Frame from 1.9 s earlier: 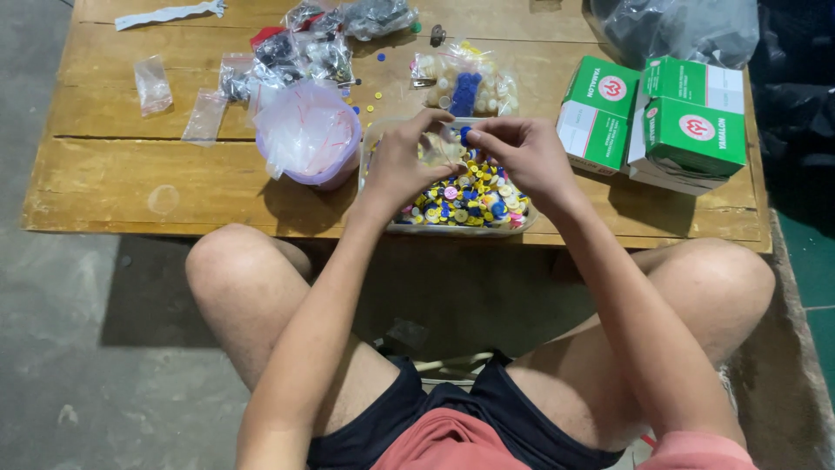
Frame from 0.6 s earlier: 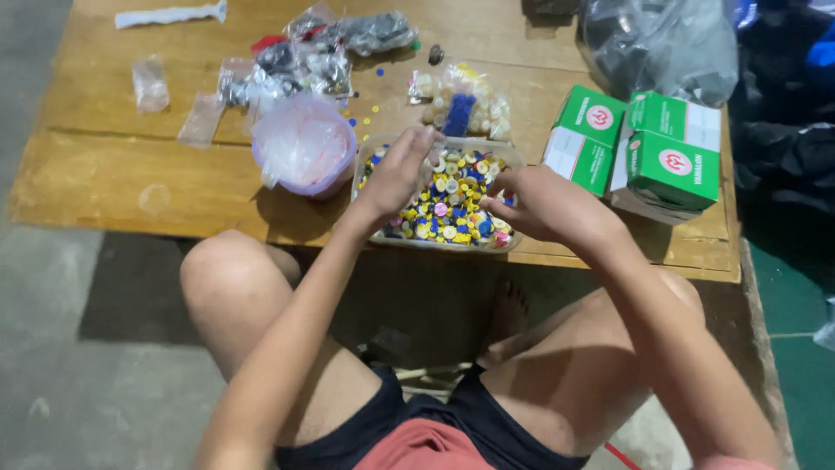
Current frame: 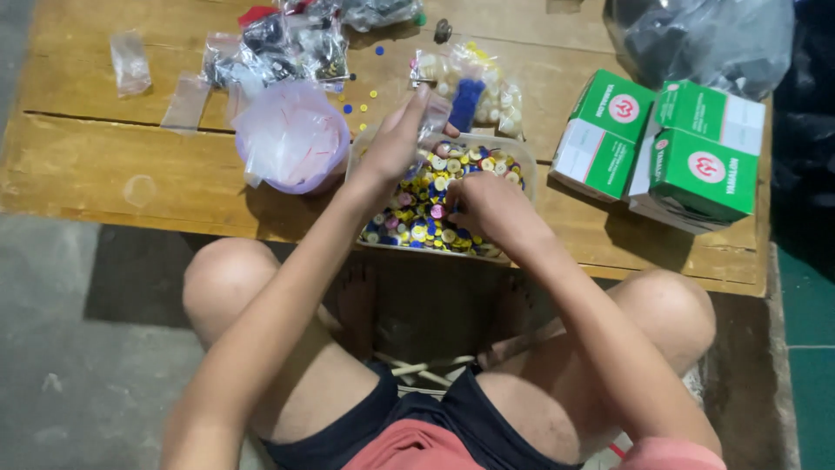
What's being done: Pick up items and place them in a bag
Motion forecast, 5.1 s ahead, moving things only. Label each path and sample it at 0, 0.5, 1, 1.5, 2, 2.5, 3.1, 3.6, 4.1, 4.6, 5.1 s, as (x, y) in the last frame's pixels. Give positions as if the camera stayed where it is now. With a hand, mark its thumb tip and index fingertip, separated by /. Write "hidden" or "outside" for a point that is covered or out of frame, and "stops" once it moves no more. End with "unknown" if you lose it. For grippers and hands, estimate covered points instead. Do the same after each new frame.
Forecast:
small clear zip bag: (432, 124) (435, 111) (434, 117) (440, 132) (443, 144) (413, 148) (441, 155) (442, 156) (441, 154) stops
left hand: (424, 87)/(453, 113) (432, 85)/(449, 89) (425, 87)/(449, 97) (436, 112)/(455, 127) (479, 157)/(461, 115) (395, 98)/(440, 112) (466, 172)/(454, 121) (463, 171)/(458, 127) (461, 164)/(455, 124) stops
right hand: (453, 220)/(451, 206) (457, 195)/(450, 199) (472, 212)/(474, 224) (466, 223)/(464, 217) (509, 149)/(499, 149) (488, 180)/(475, 171) (480, 204)/(480, 196) (483, 179)/(484, 179) (482, 177)/(479, 170) (467, 169)/(466, 159) (466, 170)/(464, 157)

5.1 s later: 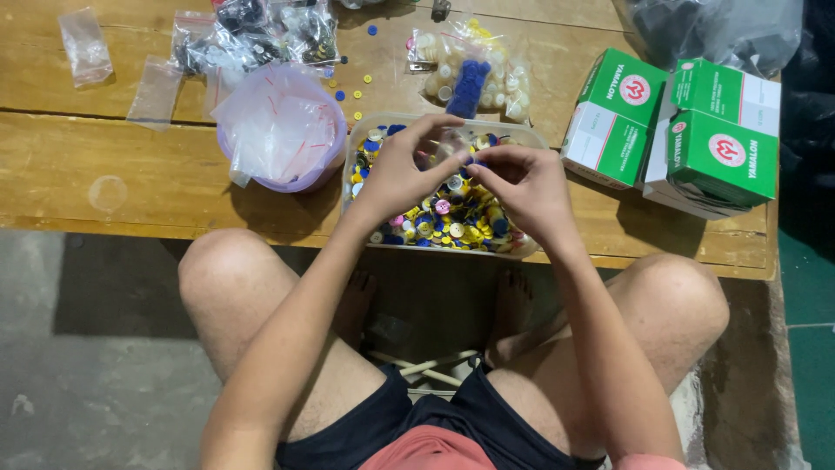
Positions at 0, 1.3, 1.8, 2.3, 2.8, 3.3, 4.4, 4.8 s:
small clear zip bag: (444, 148) (434, 156) (433, 141) (445, 159) (447, 161) (450, 152) (418, 156) (412, 144)
left hand: (468, 158)/(467, 118) (474, 160)/(481, 135) (456, 140)/(457, 97) (468, 184)/(472, 121) (479, 177)/(472, 123) (482, 164)/(475, 131) (408, 112)/(440, 92) (397, 98)/(423, 85)
right hand: (471, 170)/(470, 156) (475, 158)/(463, 146) (487, 164)/(471, 144) (494, 156)/(482, 131) (475, 159)/(470, 143) (496, 147)/(496, 129) (479, 200)/(468, 191) (461, 222)/(458, 207)

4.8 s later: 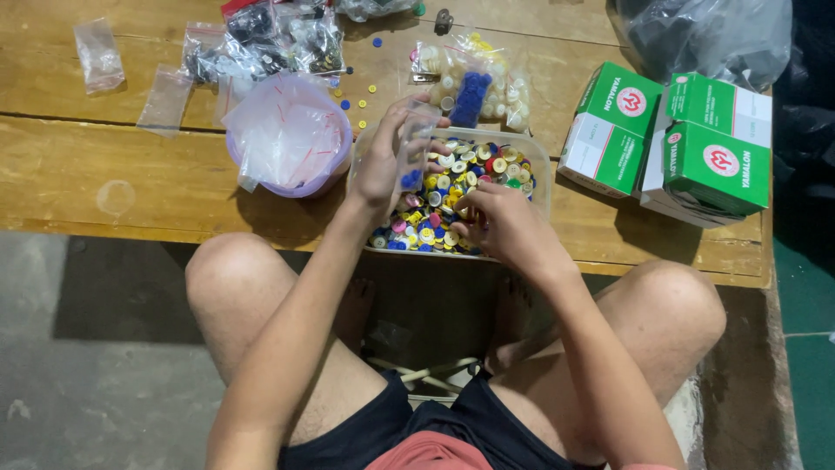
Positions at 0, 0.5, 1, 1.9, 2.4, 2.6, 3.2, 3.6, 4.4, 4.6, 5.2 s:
small clear zip bag: (414, 151) (423, 152) (458, 154) (440, 156) (437, 154) (441, 157) (458, 169) (462, 172) (462, 165) (454, 148) (465, 159)
blue button: hidden hidden hidden hidden (494, 187) (488, 178) (494, 159) (484, 163) hidden hidden hidden
left hand: (400, 107)/(425, 95) (417, 118)/(438, 111) (483, 167)/(480, 128) (454, 130)/(455, 124) (453, 135)/(453, 124) (465, 146)/(466, 132) (484, 183)/(488, 155) (479, 186)/(490, 148) (483, 185)/(491, 144) (470, 170)/(473, 131) (478, 181)/(488, 150)
right hand: (461, 228)/(458, 213) (461, 209)/(461, 202) (501, 158)/(502, 151) (487, 241)/(489, 229) (488, 195)/(485, 181) (492, 189)/(488, 170) (498, 168)/(494, 147) (490, 170)/(488, 148) (498, 161)/(501, 138) (501, 168)/(503, 156) (500, 150)/(487, 144)

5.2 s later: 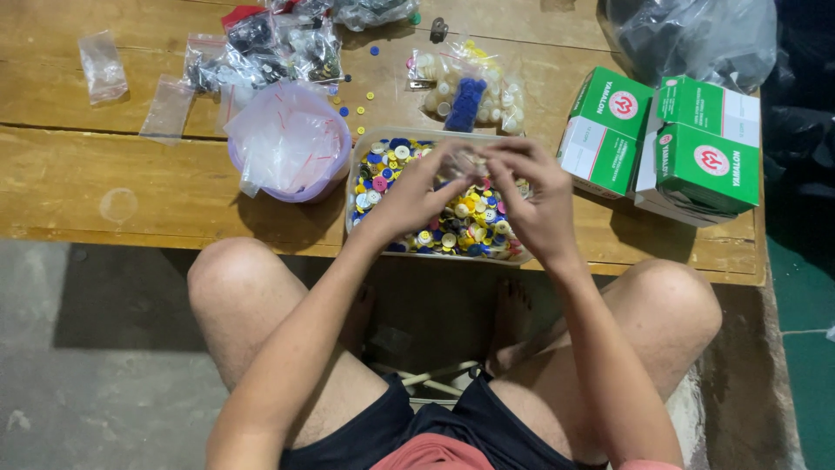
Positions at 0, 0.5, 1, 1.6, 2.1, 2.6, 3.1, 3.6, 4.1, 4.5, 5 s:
small clear zip bag: (459, 164) (428, 151) (436, 164) (469, 167) (429, 134) (434, 130) (438, 130) (444, 135) (447, 135) (449, 146) (447, 139)
left hand: (472, 186)/(481, 155) (455, 148)/(447, 147) (433, 124)/(462, 129) (493, 175)/(502, 144) (416, 94)/(455, 97) (434, 104)/(449, 103) (440, 111)/(449, 115) (439, 109)/(460, 119) (444, 119)/(463, 127) (477, 159)/(471, 132) (471, 144)/(467, 129)
right hand: (492, 155)/(479, 150) (496, 213)/(495, 203) (493, 177)/(487, 173) (492, 170)/(485, 161) (485, 162)/(485, 149) (484, 171)/(472, 167) (472, 179)/(474, 173) (477, 180)/(473, 171) (470, 184)/(471, 175) (471, 169)/(468, 161) (476, 162)/(475, 152)

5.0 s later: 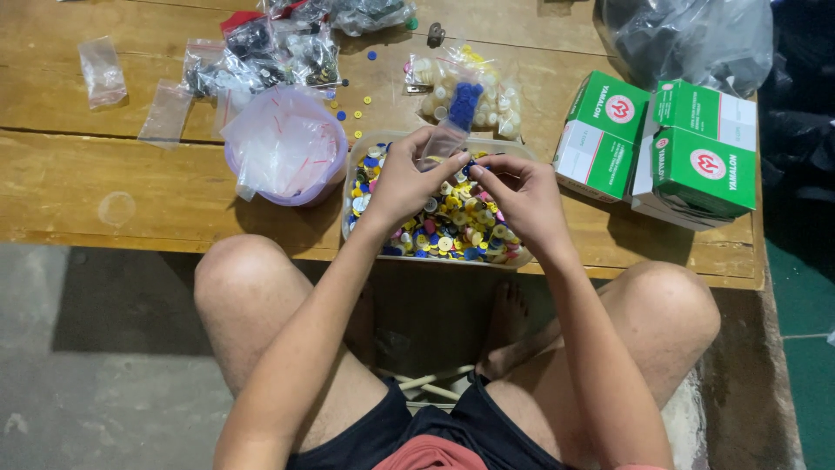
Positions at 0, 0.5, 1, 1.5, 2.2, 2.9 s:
small clear zip bag: (442, 148) (439, 148) (461, 167) (467, 171) (432, 134) (427, 134)
left hand: (466, 153)/(463, 138) (471, 153)/(461, 135) (492, 176)/(486, 144) (493, 195)/(491, 147) (455, 130)/(447, 120) (456, 137)/(427, 111)
right hand: (471, 170)/(471, 160) (485, 164)/(481, 157) (490, 154)/(488, 148) (501, 163)/(491, 142) (471, 215)/(492, 200) (521, 222)/(516, 227)

